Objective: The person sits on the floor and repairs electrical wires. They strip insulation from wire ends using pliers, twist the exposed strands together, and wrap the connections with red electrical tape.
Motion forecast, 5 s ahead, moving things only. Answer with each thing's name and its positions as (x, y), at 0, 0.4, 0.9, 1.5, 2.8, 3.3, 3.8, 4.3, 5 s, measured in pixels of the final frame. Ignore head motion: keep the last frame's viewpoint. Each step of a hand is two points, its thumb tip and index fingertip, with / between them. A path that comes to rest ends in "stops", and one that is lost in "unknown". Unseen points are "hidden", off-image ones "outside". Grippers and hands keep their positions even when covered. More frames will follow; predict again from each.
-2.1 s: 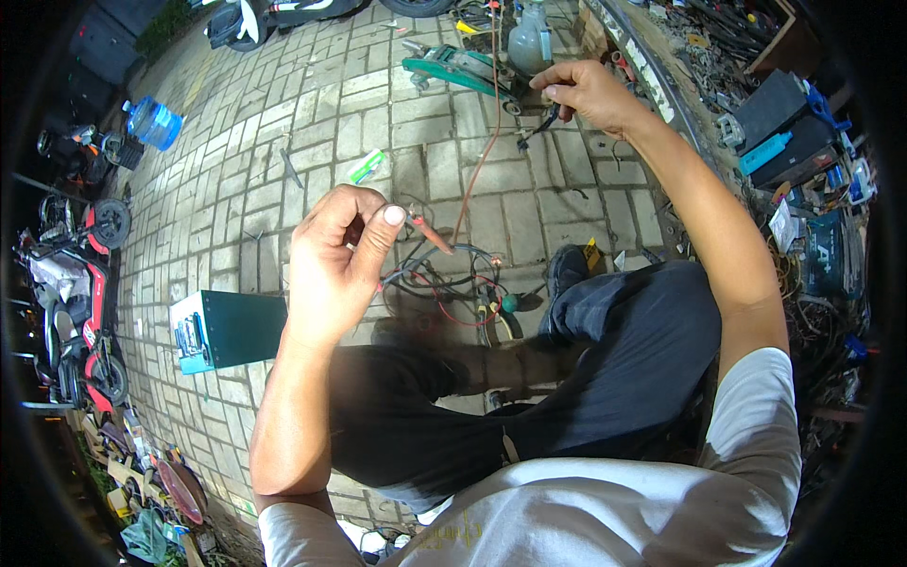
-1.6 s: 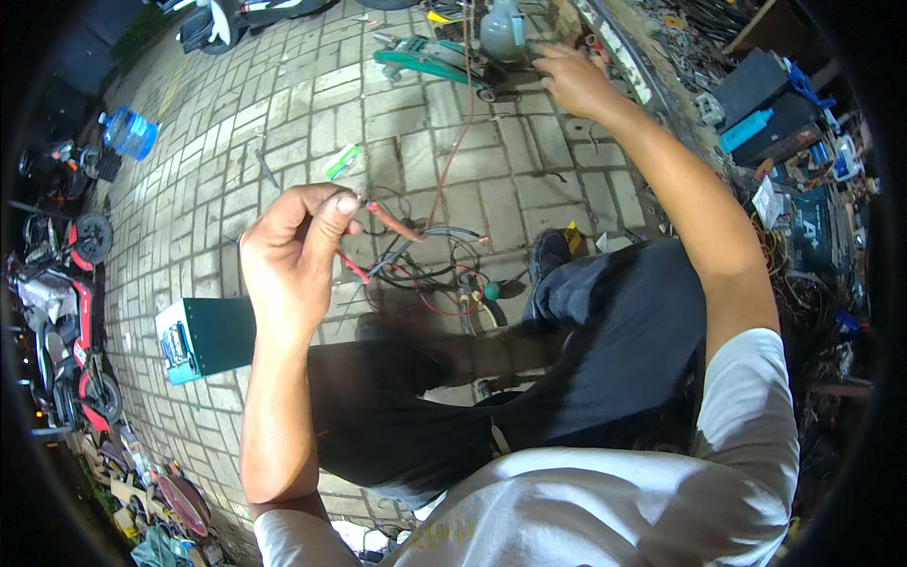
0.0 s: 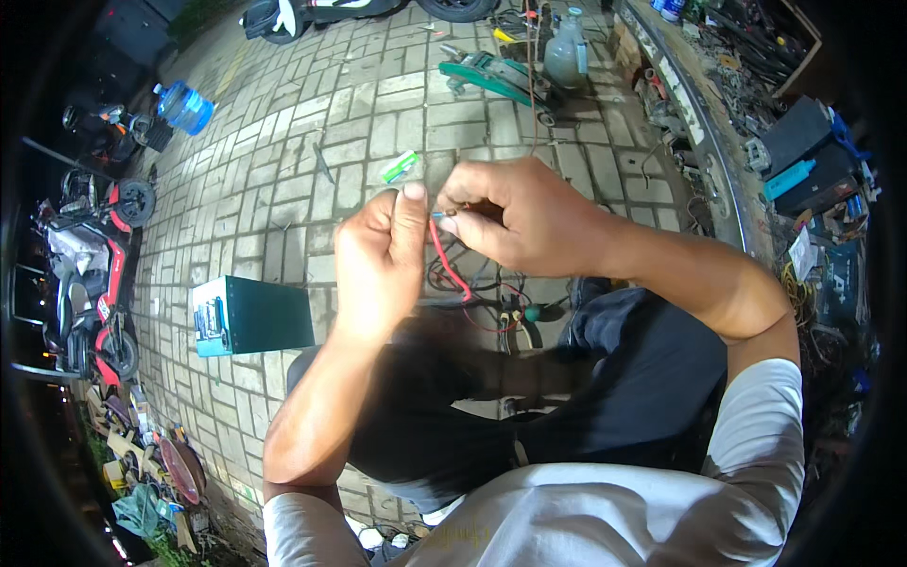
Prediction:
orange power cord: (533, 142) (529, 137) (524, 142) (517, 153) (510, 148) (512, 133) (497, 152) (469, 162) (480, 153)
black cable with red lead: (456, 283) (451, 260) (444, 264) (462, 279) (446, 309) (458, 290) (447, 294) (445, 277) (439, 278)
left hand: (419, 190)/(417, 237) (445, 209)/(444, 193) (436, 213)/(446, 223) (446, 243)/(445, 242) (436, 232)/(438, 207) (419, 198)/(434, 196) (440, 221)/(449, 213) (438, 230)/(441, 217) (417, 212)/(419, 191)
right hand: (457, 222)/(460, 214) (464, 209)/(473, 208) (478, 222)/(479, 214) (487, 242)/(483, 230) (483, 234)/(472, 217) (471, 229)/(469, 212) (473, 235)/(480, 232) (457, 194)/(480, 247) (463, 237)/(454, 215)

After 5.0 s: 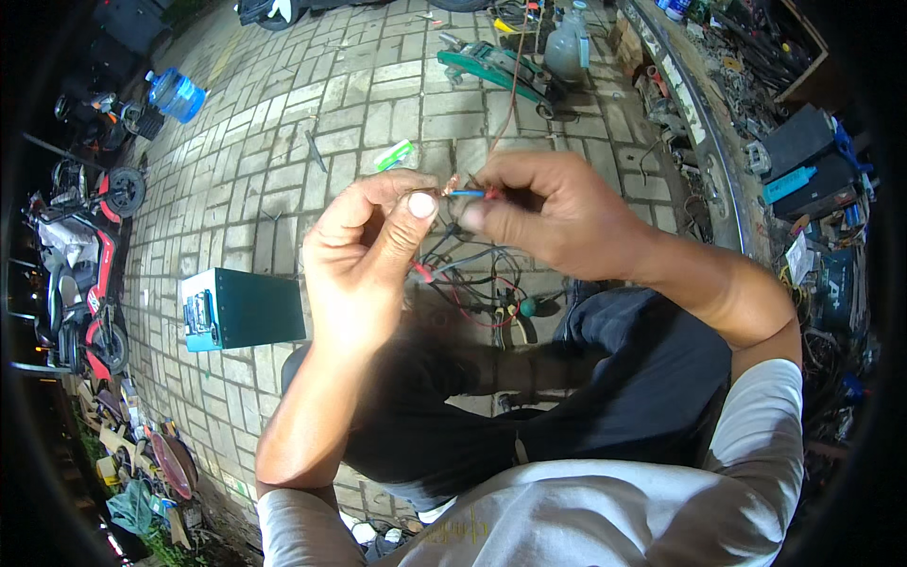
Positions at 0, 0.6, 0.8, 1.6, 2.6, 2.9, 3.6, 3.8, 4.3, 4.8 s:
orange power cord: (496, 145) (523, 125) (557, 185) (550, 128) (602, 233) (592, 223) (580, 213) (553, 246) (555, 220) (546, 164)
black cable with red lead: (437, 271) (439, 294) (420, 326) (296, 301) stops
long red wire: (476, 322) (476, 322) (476, 322) (476, 322) (476, 322) (468, 288) (466, 250) (460, 301) (460, 245) (481, 267)
short red wire with black connector: hidden hidden hidden hidden hidden hidden (523, 175) (485, 140) (447, 195) (488, 225)
left hand: (426, 206)/(427, 182) (407, 214)/(427, 227) (353, 195)/(376, 198) (477, 231)/(462, 168) (397, 250)/(382, 241) (493, 335)/(487, 322) (467, 180)/(455, 134) (487, 179)/(489, 182) (354, 157)/(389, 145) (410, 185)/(415, 167)
right hand: (475, 234)/(464, 209) (515, 175)/(504, 169) (573, 96)/(560, 99) (492, 200)/(494, 219) (564, 212)/(559, 212) (545, 240)/(541, 244) (547, 165)/(533, 170) (502, 203)/(507, 215) (517, 171)/(507, 142) (481, 182)/(471, 184)

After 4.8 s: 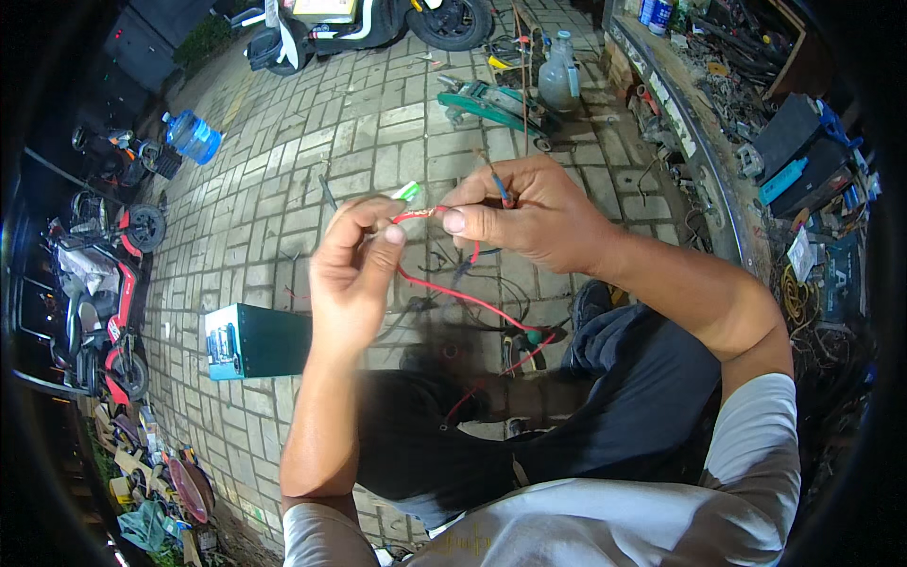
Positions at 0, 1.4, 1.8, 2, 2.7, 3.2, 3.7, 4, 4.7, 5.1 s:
orange power cord: (509, 203) (506, 212) (529, 187) (541, 167) (545, 187) (518, 193) (515, 189) (517, 198) (532, 175) (529, 190)
long red wire: (446, 291) (493, 306) (520, 319) (524, 309) (569, 347) (541, 337) (517, 344) (511, 325) (495, 331) (304, 314)
short red wire with black connector: (465, 258) (437, 221) (452, 250) (461, 268) (484, 315) (477, 297) (482, 306) (469, 270) (512, 282) (510, 296)
left hand: (400, 228)/(405, 214) (411, 231)/(416, 214) (419, 225)/(418, 220) (412, 225)/(410, 227) (448, 273)/(451, 268) (449, 284)/(450, 292) (441, 279)/(451, 296) (448, 285)/(444, 285) (459, 266)/(476, 265) (466, 284)/(470, 288)
right hand: (453, 224)/(448, 225) (452, 232)/(448, 227) (436, 238)/(433, 220) (442, 233)/(442, 237) (466, 269)/(471, 280) (488, 276)/(488, 261) (492, 277)/(475, 259) (481, 278)/(477, 263) (489, 250)/(500, 249) (491, 274)/(508, 274)

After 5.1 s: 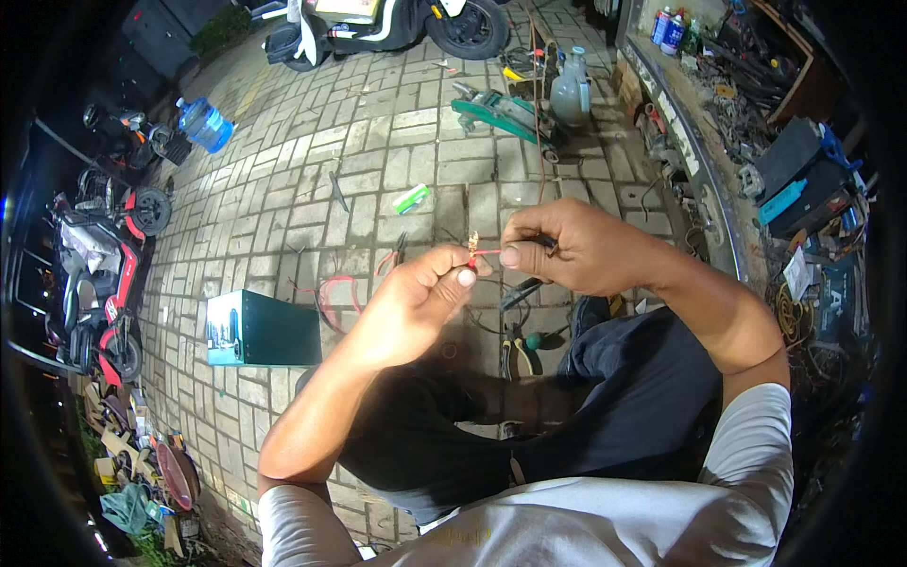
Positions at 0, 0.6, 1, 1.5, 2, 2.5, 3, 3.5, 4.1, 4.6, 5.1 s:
orange power cord: (541, 191) (515, 219) (529, 198) (536, 202) (552, 245) (458, 213) (435, 218) (428, 223) (449, 188) (453, 245) (445, 229)
long red wire: (326, 291) (371, 246) (305, 247) (350, 288) (394, 324) stops
short red wire with black connector: (519, 289) (496, 335) (522, 282) (497, 248) (510, 270) (517, 282) hidden hidden hidden hidden hidden
yellow and black pliers: (516, 353) (516, 353) (516, 353) (516, 353) (516, 353) (516, 353) (517, 347) (519, 337) (526, 224) (507, 216) (479, 199)
left hand: (478, 276)/(480, 281) (463, 314)/(458, 308) (379, 266)/(371, 272) (489, 296)/(481, 275) (514, 254)/(492, 244) (443, 167)/(479, 171) (408, 181)/(419, 161) (402, 174)/(413, 158) (413, 188)/(419, 176) (418, 207)/(433, 192) (407, 205)/(412, 186)
right hand: (503, 266)/(517, 270) (505, 315)/(529, 307) (506, 243)/(524, 261) (489, 258)/(480, 260) (519, 174)/(520, 195) (531, 280)/(542, 289) (507, 372)/(514, 364) (518, 333)/(530, 341) (541, 280)/(545, 288) (531, 250)/(525, 229) (526, 238)/(526, 205)

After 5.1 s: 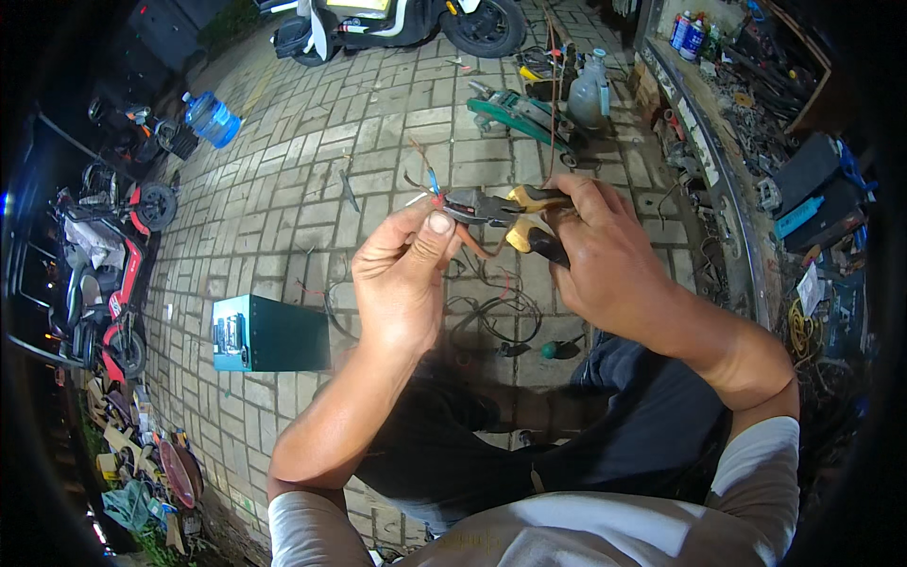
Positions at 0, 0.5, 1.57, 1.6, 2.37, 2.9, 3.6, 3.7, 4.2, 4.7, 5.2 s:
orange power cord: (479, 251) (496, 243) (491, 243) (494, 241) (514, 230) (514, 236) (513, 233) (514, 235) (512, 242) (466, 209) (503, 271)
yellow and black pliers: (516, 218) (526, 225) (522, 233) (523, 233) (542, 218) (544, 229) (545, 224) (551, 226) (559, 225) (559, 218) (566, 229)
left hand: (438, 223)/(444, 202) (455, 224)/(454, 205) (432, 184)/(451, 215) (425, 181)/(452, 214) (432, 183)/(469, 212) (425, 186)/(476, 202) (435, 192)/(478, 222) (441, 194)/(481, 229) (459, 206)/(481, 217) (526, 205)/(496, 240) (468, 200)/(472, 194)
right hand: (559, 258)/(560, 224) (557, 267)/(560, 244) (553, 269)/(561, 243) (549, 269)/(558, 243) (576, 252)/(574, 230) (549, 262)/(554, 237) (571, 263)/(567, 230) (578, 261)/(573, 229) (580, 260)/(577, 238) (556, 239)/(568, 235) (568, 275)/(554, 248)

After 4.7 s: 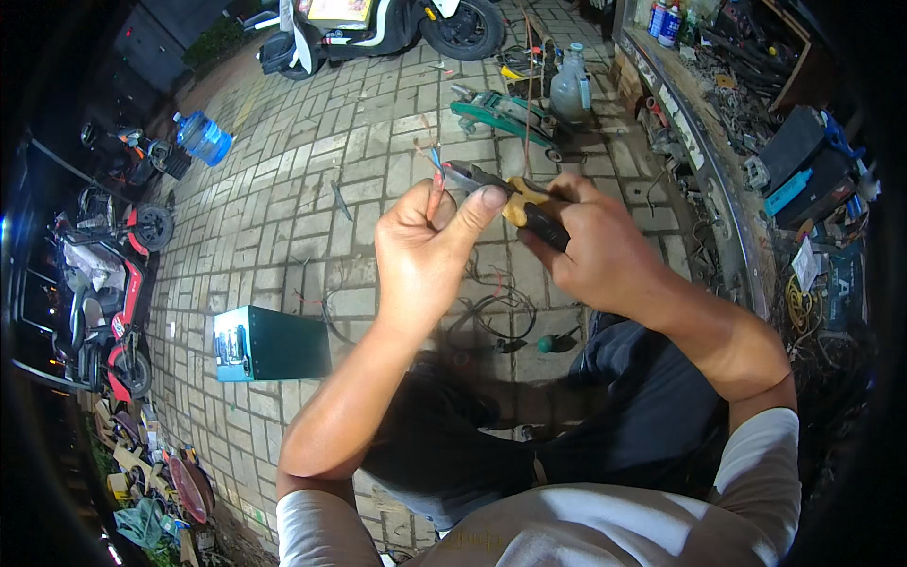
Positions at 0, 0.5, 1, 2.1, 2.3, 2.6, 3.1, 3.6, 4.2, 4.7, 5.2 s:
orange power cord: (434, 206) (472, 262) (464, 252) (476, 245) (477, 243) (478, 242) (478, 250) (472, 236) (462, 251) (469, 245) (467, 232)
yellow and black pliers: (516, 204) (521, 214) (512, 208) (513, 230) (513, 231) (515, 233) stops
left hand: (491, 197)/(465, 233) (433, 197)/(438, 191) (432, 203)/(441, 185) (453, 210)/(454, 191) (449, 208)/(449, 186) (451, 211)/(450, 184) (456, 207)/(460, 185) (455, 203)/(464, 181) (448, 201)/(448, 202) (454, 204)/(451, 200) (457, 204)/(455, 195)
right hand: (527, 229)/(540, 225) (543, 263)/(527, 237) (554, 248)/(527, 216) (539, 269)/(524, 258) (537, 277)/(527, 278) (539, 276)/(541, 276) (549, 280)/(542, 277) (546, 292)/(556, 293) (547, 288)/(545, 289) (549, 300)/(543, 304) (554, 291)/(574, 300)

